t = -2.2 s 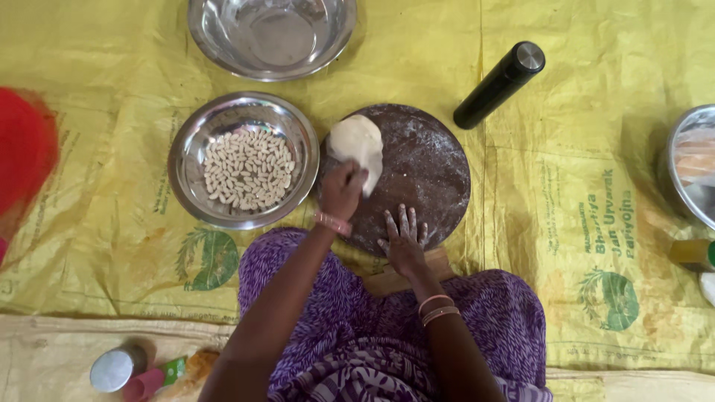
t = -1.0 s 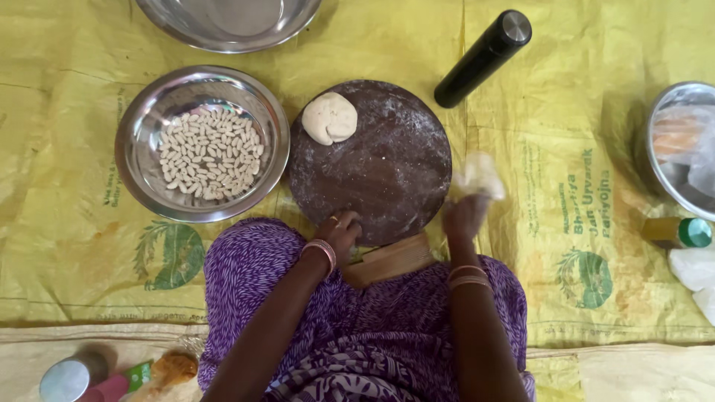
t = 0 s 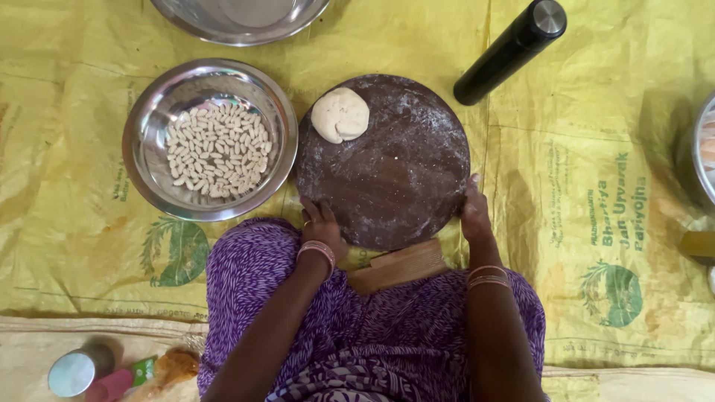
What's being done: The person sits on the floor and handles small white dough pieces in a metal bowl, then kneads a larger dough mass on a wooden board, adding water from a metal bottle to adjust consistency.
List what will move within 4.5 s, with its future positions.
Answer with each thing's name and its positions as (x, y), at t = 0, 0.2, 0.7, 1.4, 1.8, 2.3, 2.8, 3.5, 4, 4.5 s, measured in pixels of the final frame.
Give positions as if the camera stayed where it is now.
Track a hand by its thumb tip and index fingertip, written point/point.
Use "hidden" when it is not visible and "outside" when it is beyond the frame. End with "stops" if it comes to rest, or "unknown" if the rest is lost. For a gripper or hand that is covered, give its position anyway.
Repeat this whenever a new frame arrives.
large white dough mass: (340, 115) (340, 115) (340, 115) (335, 112) (363, 128) (375, 178) (382, 171) (378, 165) (387, 164) (391, 166)
left hand: (342, 242)/(319, 197) (341, 233)/(320, 196) (365, 200)/(344, 159) (360, 188)/(339, 158) (357, 198)/(339, 161) (344, 201)/(340, 158) (385, 175)/(390, 144) (371, 182)/(385, 137) (387, 205)/(374, 131) (390, 210)/(376, 139)
right hand: (472, 178)/(451, 183) (455, 189)/(470, 189) (363, 160)/(363, 128) (332, 125)/(342, 98) (365, 150)/(378, 127) (385, 214)/(382, 202) (413, 218)/(412, 210) (376, 180)/(389, 143) (405, 174)/(395, 144) (407, 175)/(402, 149)

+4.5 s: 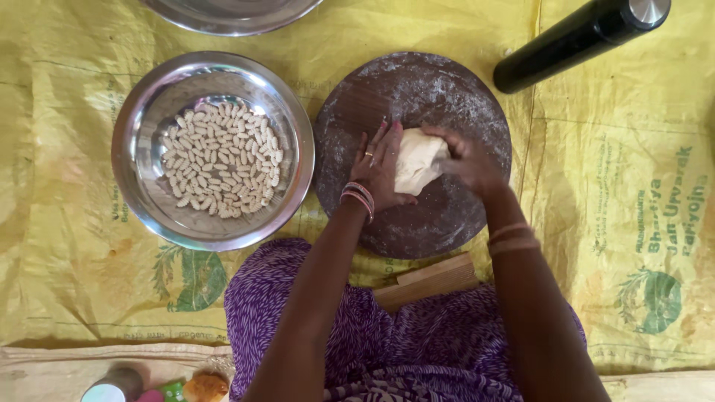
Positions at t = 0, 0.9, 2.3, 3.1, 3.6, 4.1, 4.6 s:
left hand: (414, 205)/(397, 124) (406, 213)/(401, 139) (409, 125)/(385, 116) (409, 108)/(386, 92) (400, 183)/(410, 158) (398, 187)/(405, 167) (388, 200)/(396, 184)
right hand: (434, 168)/(427, 135) (431, 115)/(432, 112) (424, 174)/(441, 150) (416, 223)/(428, 199) (434, 184)/(429, 155) (431, 167)/(409, 132) (443, 159)/(412, 123)

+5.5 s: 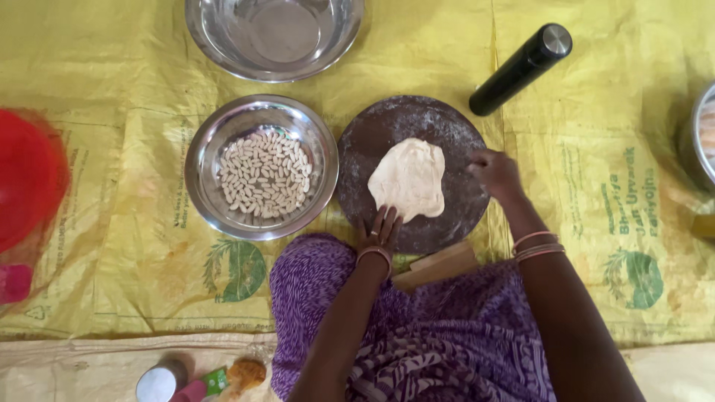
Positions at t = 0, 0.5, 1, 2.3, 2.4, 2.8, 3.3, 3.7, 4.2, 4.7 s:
black metal bottle: (518, 71) (518, 71) (532, 100) (437, 337) (445, 354) (429, 310) (423, 293) (401, 282) (366, 263) (376, 245)
black bottle cap with silver top: (554, 41) (554, 41) (570, 80) (502, 367) (503, 386) (490, 311) (475, 276) (537, 208) (554, 230) (567, 245)
left hand: (383, 259)/(399, 216) (385, 270)/(394, 223) (382, 270)/(393, 226) (432, 307)/(407, 253) (441, 331)/(422, 263) (427, 301)/(417, 252) (427, 287)/(421, 241) (414, 296)/(397, 227) (380, 277)/(349, 209) (383, 250)/(379, 193)
right hand: (475, 168)/(472, 157) (492, 92)/(556, 78) (514, 107)/(568, 97) (404, 307)/(438, 266) (417, 345)/(436, 304) (482, 304)/(489, 242) (467, 301)/(468, 245) (529, 225)/(529, 186) (529, 240)/(545, 215) (448, 173)/(446, 179)

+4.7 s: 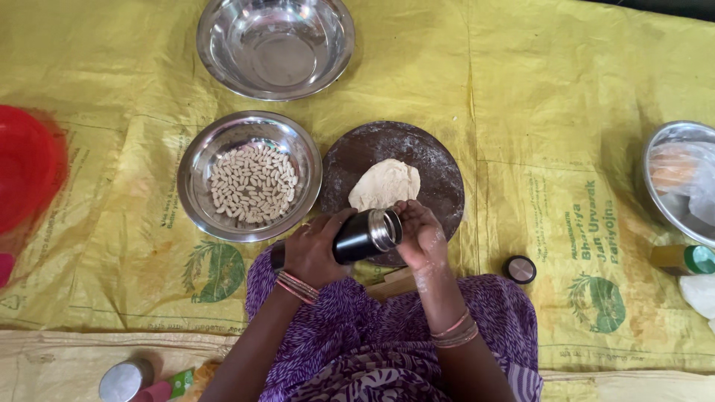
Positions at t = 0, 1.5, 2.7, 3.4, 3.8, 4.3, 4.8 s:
black metal bottle: (341, 242) (319, 223) (339, 224) (348, 218) (317, 236) (301, 235) (296, 230)
left hand: (352, 261)/(351, 207) (332, 242)/(313, 191) (350, 242)/(358, 187) (357, 234)/(350, 184) (328, 257)/(311, 204) (316, 253)/(289, 203) (318, 247)/(282, 200)
right hand: (413, 198)/(410, 203) (399, 182)/(394, 183) (405, 191)/(393, 191) (405, 182)/(397, 185) (397, 186)/(388, 186) (416, 191)/(407, 191) (407, 190)/(400, 183)

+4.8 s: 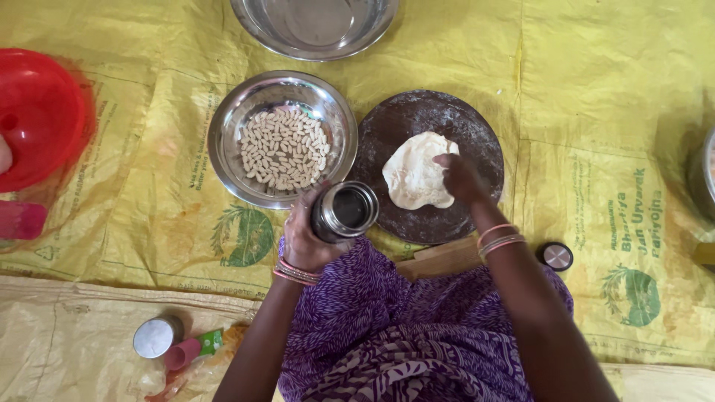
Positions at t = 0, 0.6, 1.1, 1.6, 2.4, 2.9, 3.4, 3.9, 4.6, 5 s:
black metal bottle: (336, 214) (338, 223) (335, 220) (340, 215) (335, 217) (334, 213) (332, 216) (314, 227) (325, 235) (326, 236)
left hand: (358, 232)/(324, 182) (362, 237)/(326, 189) (359, 236)/(321, 187) (358, 233)/(324, 182) (354, 235)/(320, 183) (349, 234)/(316, 181) (350, 237)/(312, 184) (340, 240)/(302, 192) (350, 252)/(309, 200) (351, 245)/(317, 202)
right hand: (446, 170)/(438, 161) (384, 190)/(403, 158) (410, 195)/(427, 162) (373, 195)/(394, 164) (386, 176)/(414, 150) (399, 225)/(404, 189) (417, 181)/(437, 150) (400, 203)/(419, 170) (418, 201)/(414, 196) (449, 166)/(447, 160)

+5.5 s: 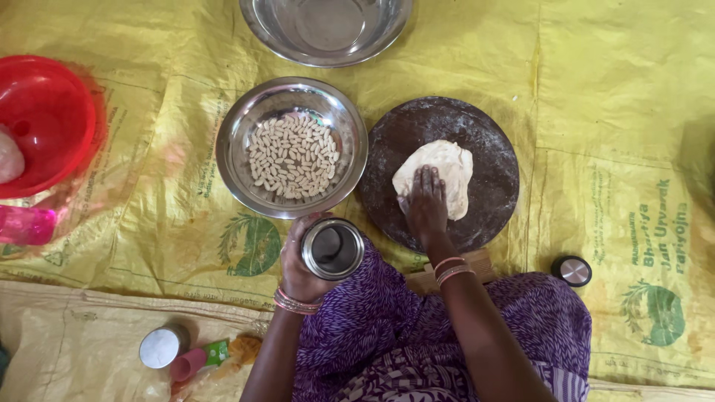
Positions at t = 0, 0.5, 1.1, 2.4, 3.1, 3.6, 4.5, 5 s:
black metal bottle: (327, 250) (319, 242) (328, 244) (316, 242) (313, 248) (315, 253) (322, 249) (321, 249)
left hand: (358, 262)/(315, 214) (350, 259)/(298, 211) (356, 254)/(316, 209) (350, 257)/(301, 212) (349, 257)/(308, 216) (352, 267)/(306, 221) (354, 265)/(308, 214) (354, 271)/(302, 215)
right hand: (399, 196)/(421, 168) (412, 231)/(416, 191) (395, 217)/(408, 176) (408, 232)/(426, 188) (429, 190)/(455, 155) (425, 219)/(450, 182) (428, 206)/(422, 176) (426, 201)/(416, 182)

